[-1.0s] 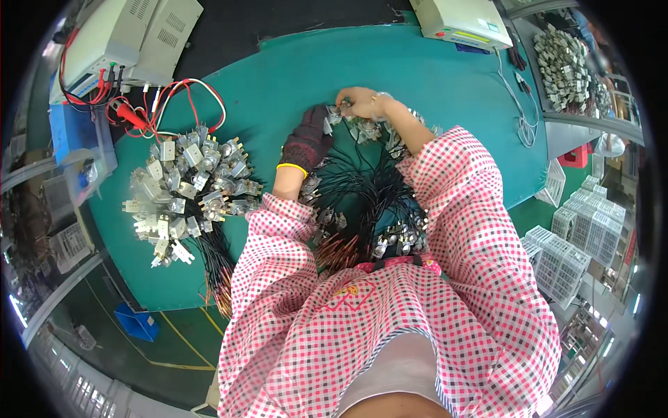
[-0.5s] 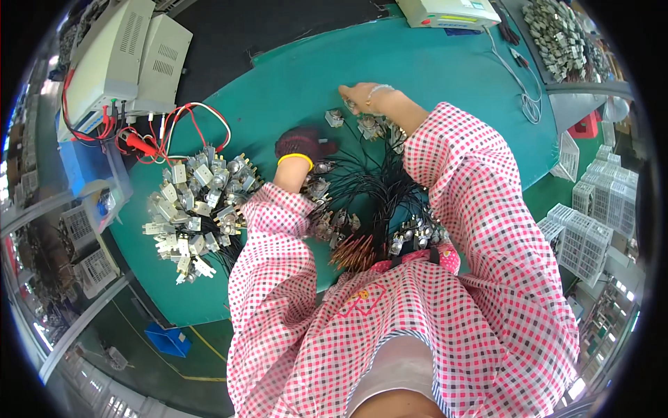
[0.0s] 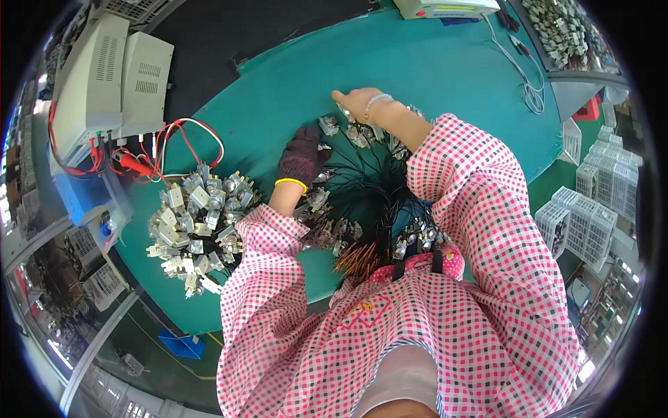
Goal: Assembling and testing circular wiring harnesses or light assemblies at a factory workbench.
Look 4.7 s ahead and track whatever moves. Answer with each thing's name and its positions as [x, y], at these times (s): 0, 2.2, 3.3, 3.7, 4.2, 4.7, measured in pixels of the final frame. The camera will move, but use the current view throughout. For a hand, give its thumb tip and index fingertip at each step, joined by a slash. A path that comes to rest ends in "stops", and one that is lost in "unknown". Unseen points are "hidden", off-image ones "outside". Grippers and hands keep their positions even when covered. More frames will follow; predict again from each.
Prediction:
left hand: [329, 152]/[316, 132] [330, 139]/[310, 121] [361, 136]/[358, 126] [353, 130]/[349, 121] [356, 131]/[350, 122] [365, 142]/[352, 124]
right hand: [354, 113]/[340, 100] [352, 131]/[342, 115] [380, 138]/[374, 123] [382, 136]/[377, 119] [370, 125]/[370, 110] [363, 133]/[363, 120]

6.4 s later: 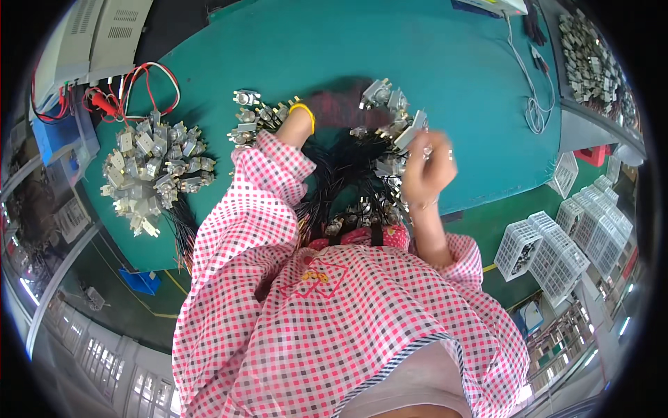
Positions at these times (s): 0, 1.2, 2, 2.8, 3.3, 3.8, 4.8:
fanned bundle of black wires with metal lamp sockets: [334, 165] [330, 163] [328, 155] [328, 156] [322, 156] [323, 155] [330, 158]
left hand: [377, 107]/[372, 81] [304, 122]/[309, 99] [317, 84]/[297, 85] [288, 76]/[286, 69] [301, 84]/[297, 56] [302, 78]/[294, 54] [294, 80]/[293, 60]
right hand: [410, 135]/[410, 133] [370, 126]/[374, 114] [325, 94]/[337, 76] [332, 93]/[331, 87] [326, 67]/[336, 58] [318, 67]/[317, 50] [321, 71]/[319, 52]

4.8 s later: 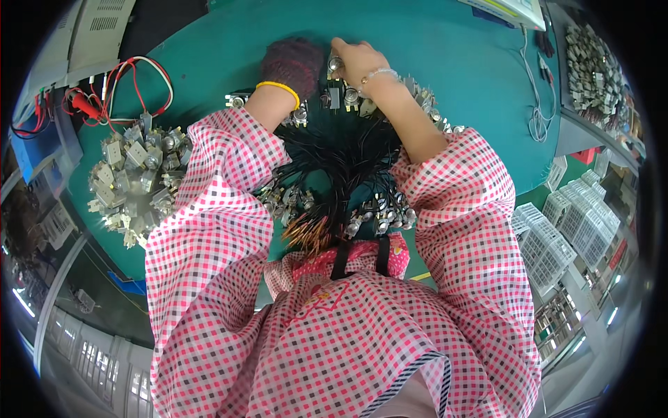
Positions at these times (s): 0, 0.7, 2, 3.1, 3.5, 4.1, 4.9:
left hand: [307, 77]/[306, 56] [321, 113]/[323, 90] [359, 90]/[363, 67] [350, 81]/[347, 73] [362, 81]/[356, 77] [381, 109]/[382, 101] [382, 117]/[374, 98]
right hand: [336, 70]/[335, 49] [407, 82]/[409, 85] [380, 76]/[386, 65] [378, 87]/[372, 67] [371, 87]/[379, 65] [417, 90]/[413, 90] [392, 113]/[395, 99]

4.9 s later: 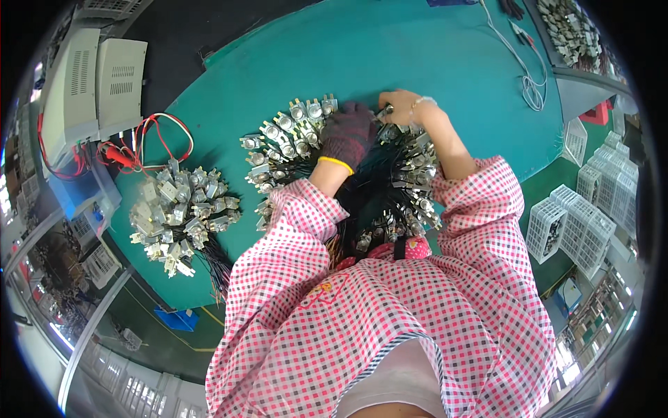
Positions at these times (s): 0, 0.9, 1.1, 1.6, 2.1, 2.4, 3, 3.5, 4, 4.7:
fanned bundle of black wires with metal lamp sockets: [349, 188] [346, 187] [348, 187] [348, 182] [348, 182] [351, 181] [348, 174] [351, 178] [350, 175] [346, 173]
left hand: [371, 128]/[360, 113] [357, 119]/[349, 110] [390, 139]/[386, 112] [363, 118]/[366, 99] [364, 108]/[365, 98] [372, 112]/[373, 100] [388, 116]/[386, 92] [394, 150]/[396, 134] [387, 154]/[396, 139] [393, 121]/[390, 103]
right hand: [380, 122]/[381, 109] [376, 117]/[390, 97] [391, 118]/[395, 104] [388, 112]/[393, 98] [378, 116]/[394, 107] [381, 115]/[393, 104] [398, 119]/[402, 107] [414, 113]/[415, 113] [440, 142]/[432, 140] [402, 105]/[410, 100]

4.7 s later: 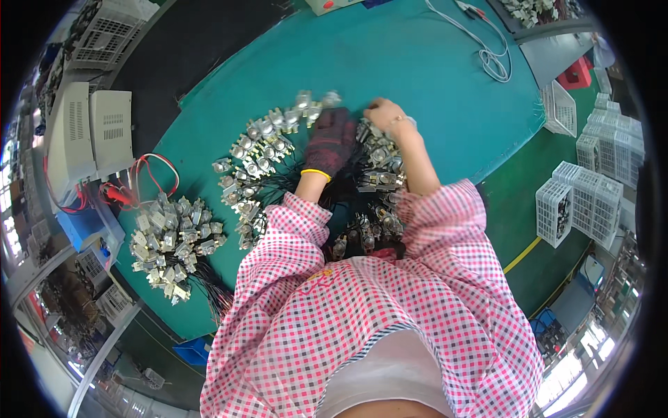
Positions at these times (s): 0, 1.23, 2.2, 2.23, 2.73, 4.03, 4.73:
left hand: [351, 127]/[345, 111] [341, 124]/[320, 114] [331, 120]/[322, 111] [333, 121]/[321, 111] [340, 118]/[332, 119] [357, 140]/[350, 130] [346, 133]/[344, 121]
right hand: [360, 111]/[371, 105] [360, 117]/[360, 106] [349, 110]/[356, 93] [347, 110]/[355, 93] [348, 115]/[343, 96] [354, 115]/[359, 97] [372, 136]/[377, 130]

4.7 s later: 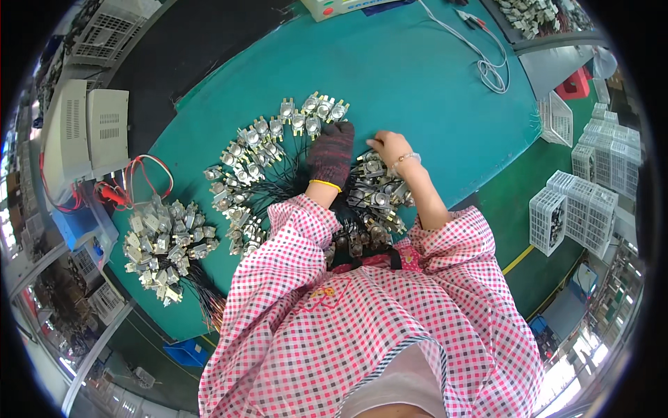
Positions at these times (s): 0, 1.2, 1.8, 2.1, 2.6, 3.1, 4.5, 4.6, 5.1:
fanned bundle of black wires with metal lamp sockets: [311, 190] [310, 194] [304, 190] [298, 192] [300, 191] [302, 192] [296, 183] stops
left hand: [343, 142]/[341, 130] [359, 151]/[354, 126] [334, 133]/[330, 116] [333, 134]/[330, 116] [351, 158]/[347, 145] [362, 156]/[354, 145] [334, 124]/[334, 112] [339, 129]/[332, 113] [337, 159]/[347, 141]
right hand: [369, 146]/[374, 140] [371, 142]/[375, 137] [360, 147]/[367, 131] [346, 130]/[365, 117] [353, 133]/[358, 121] [357, 129]/[358, 122] [373, 167]/[374, 158] [369, 165]/[377, 154] [359, 152]/[380, 139]

